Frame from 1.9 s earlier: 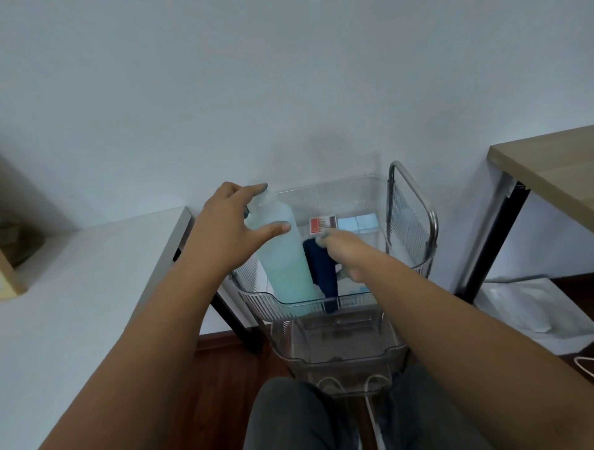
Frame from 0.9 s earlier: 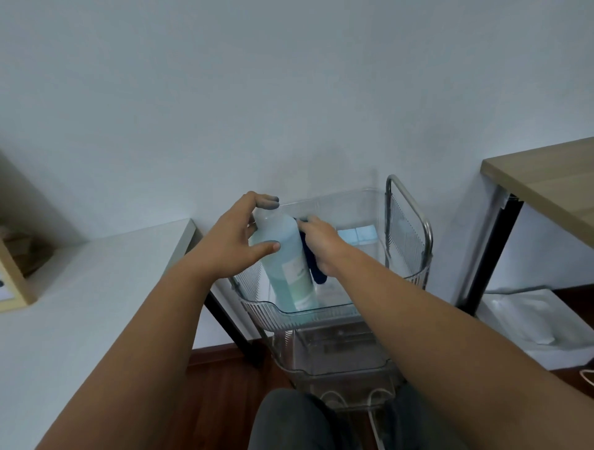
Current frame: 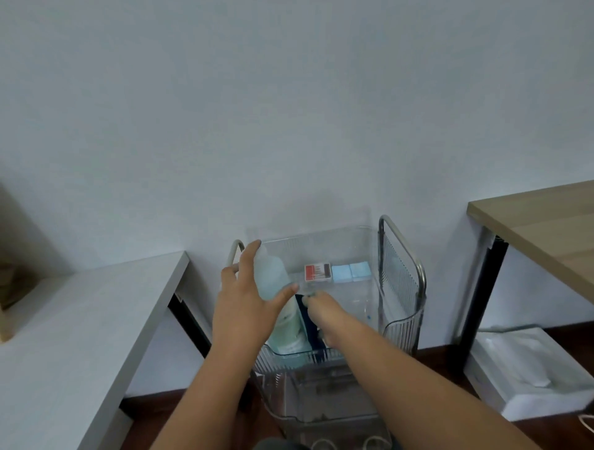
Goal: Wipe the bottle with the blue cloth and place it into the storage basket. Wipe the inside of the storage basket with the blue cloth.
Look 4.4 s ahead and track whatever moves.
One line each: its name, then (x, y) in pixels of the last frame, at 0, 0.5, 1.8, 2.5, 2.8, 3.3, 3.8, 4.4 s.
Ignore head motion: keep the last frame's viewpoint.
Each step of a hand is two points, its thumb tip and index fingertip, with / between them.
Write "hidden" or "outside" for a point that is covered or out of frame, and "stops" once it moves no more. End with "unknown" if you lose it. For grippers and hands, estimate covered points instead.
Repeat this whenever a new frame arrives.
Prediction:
translucent bottle of green liquid: (279, 306) (253, 277) (256, 253) (259, 264) (261, 259) (261, 276) (257, 278) (257, 278)
dark blue cloth: (310, 325) (314, 294) (324, 304) (323, 284) (355, 295) (364, 271) (327, 262) (355, 280)
left hand: (299, 282)/(258, 240) (244, 249)/(191, 223) (250, 244)/(182, 206) (263, 249)/(203, 203) (275, 245)/(244, 198) (273, 256)/(247, 218) (316, 260)/(318, 245) (319, 266)/(326, 256)
right hand: (304, 298)/(300, 301) (308, 284)/(310, 275) (329, 264)/(323, 272) (321, 254)/(308, 268) (361, 247)/(363, 261) (366, 223)/(373, 220) (329, 203)/(316, 208) (352, 233)/(344, 239)

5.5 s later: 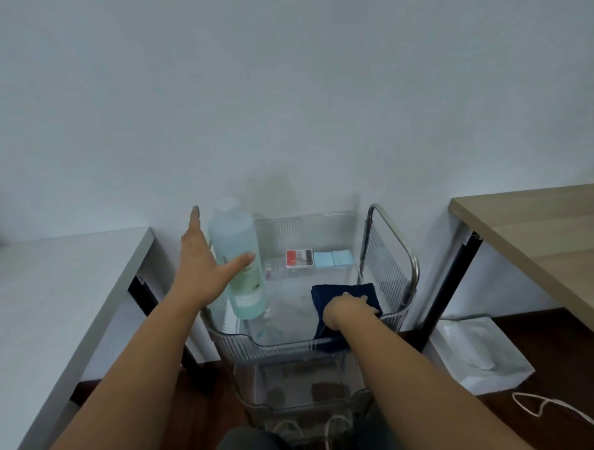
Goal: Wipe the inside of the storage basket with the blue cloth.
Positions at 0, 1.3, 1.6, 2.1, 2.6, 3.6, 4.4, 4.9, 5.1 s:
translucent bottle of green liquid: (239, 262) (239, 262) (239, 262) (239, 262) (239, 262) (239, 262) (236, 250) (227, 222) (230, 226)
dark blue cloth: (342, 304) (308, 331) (272, 344) (359, 321) (298, 329) (351, 328) (309, 322) (247, 319) (244, 321)
left hand: (250, 252)/(194, 207) (213, 271)/(214, 227) (212, 271)/(203, 227) (212, 277)/(214, 236) (211, 273)/(204, 241) (208, 275)/(219, 266) (254, 238)/(216, 199) (243, 209)/(195, 182) (246, 214)/(203, 184)
right hand: (333, 325)/(347, 295) (295, 323)/(301, 313) (263, 334)/(262, 328) (365, 320)/(345, 315) (289, 319)/(289, 310) (351, 310)/(356, 302) (322, 309)/(321, 304) (251, 306)/(252, 297) (250, 317)/(243, 312)

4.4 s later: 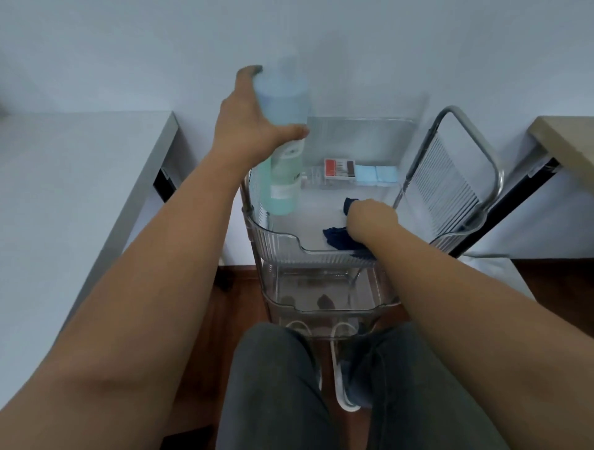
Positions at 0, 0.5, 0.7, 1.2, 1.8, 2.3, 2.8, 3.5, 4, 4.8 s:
translucent bottle of green liquid: (283, 144) (277, 105) (281, 111) (279, 113) (282, 128) (284, 145) (285, 148) (289, 152) (289, 151) (289, 136)
dark blue cloth: (346, 237) (280, 226) (278, 228) (290, 228) (380, 250) (326, 233) (380, 234) (296, 258) (341, 233) (358, 178)
left hand: (311, 128)/(263, 71) (302, 85)/(239, 40) (304, 93)/(250, 43) (303, 96)/(251, 47) (310, 110)/(265, 60) (308, 136)/(269, 85) (304, 140)/(269, 87) (310, 138)/(267, 69) (311, 138)/(263, 74) (329, 163)/(326, 169)
right hand: (364, 226)/(362, 221) (286, 214)/(287, 205) (285, 224)/(277, 219) (290, 217)/(287, 212) (381, 244)/(364, 262) (325, 219)/(318, 213) (386, 217)/(390, 214) (289, 244)/(286, 249) (335, 223)/(312, 232) (370, 146)/(346, 142)

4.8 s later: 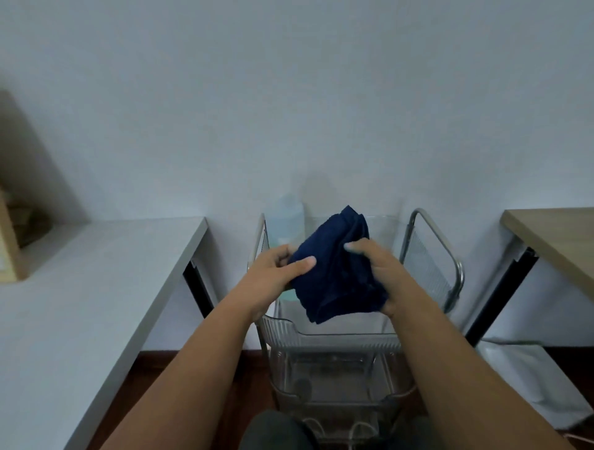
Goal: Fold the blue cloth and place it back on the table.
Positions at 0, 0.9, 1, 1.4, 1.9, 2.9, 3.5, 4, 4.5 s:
dark blue cloth: (336, 269) (209, 312) (183, 324) (109, 370) (145, 386) (61, 396) (62, 398) (50, 402) (50, 402)
left hand: (312, 259)/(313, 262) (161, 278)/(166, 252) (122, 284)/(116, 273) (17, 359)/(5, 335) outside (1, 349)/outside (29, 432)/(23, 377) (74, 291)/(61, 228) (289, 244)/(278, 181)
right hand: (341, 246)/(327, 242) (249, 299)/(228, 258) (222, 318)/(206, 287) outside/(127, 423) (119, 422)/(56, 396) (71, 369)/(45, 372) (53, 432)/(64, 366) (253, 229)/(259, 187) (303, 270)/(312, 230)

